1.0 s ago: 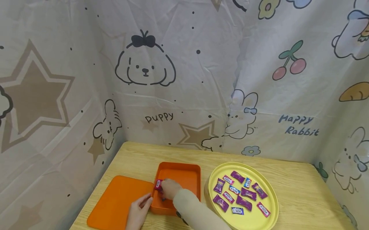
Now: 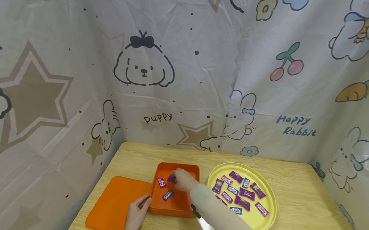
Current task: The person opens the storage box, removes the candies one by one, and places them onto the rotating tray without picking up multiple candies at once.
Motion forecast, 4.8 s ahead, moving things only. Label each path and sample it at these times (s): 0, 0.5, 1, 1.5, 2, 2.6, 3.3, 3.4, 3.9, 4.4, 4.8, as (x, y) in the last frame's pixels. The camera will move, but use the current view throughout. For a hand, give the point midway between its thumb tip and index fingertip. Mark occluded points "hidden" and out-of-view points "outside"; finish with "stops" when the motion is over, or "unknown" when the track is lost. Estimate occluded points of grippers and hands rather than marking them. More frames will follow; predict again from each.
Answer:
large purple wrapped candy: (172, 178) (193, 171) (232, 174) (255, 197) (258, 210) (256, 212) (255, 213) (255, 212) (256, 214) stops
right hand: (170, 180) (189, 171) (226, 175) (248, 195) (252, 210) (249, 212) (246, 210) (245, 206) (221, 178) (189, 169) (172, 175)

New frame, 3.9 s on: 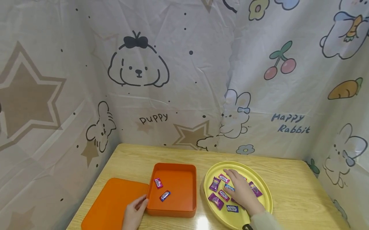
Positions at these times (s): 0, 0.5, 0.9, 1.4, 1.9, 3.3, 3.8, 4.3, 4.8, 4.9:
small blue wrapped candy: (165, 195) (165, 195) (165, 195) (165, 195) (165, 195) (168, 184) (205, 185) (239, 200) (241, 217) (241, 217)
right hand: (218, 177) (185, 169) (169, 176) (160, 188) (159, 194) (165, 182) (200, 183) (230, 198) (233, 213) (234, 214)

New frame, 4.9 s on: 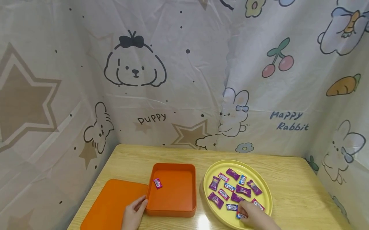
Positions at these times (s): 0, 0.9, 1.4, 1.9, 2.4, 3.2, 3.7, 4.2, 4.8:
right hand: (233, 213) (233, 214) (227, 195) (198, 171) (173, 173) (154, 183) (153, 186) (160, 188) (165, 188)

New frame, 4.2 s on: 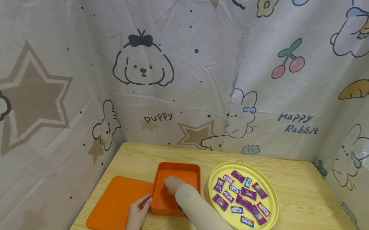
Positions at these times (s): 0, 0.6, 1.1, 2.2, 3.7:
small pink wrapped candy: hidden hidden hidden (217, 187) (232, 218)
right hand: (164, 187) (170, 187) (173, 186) (209, 185) (223, 216)

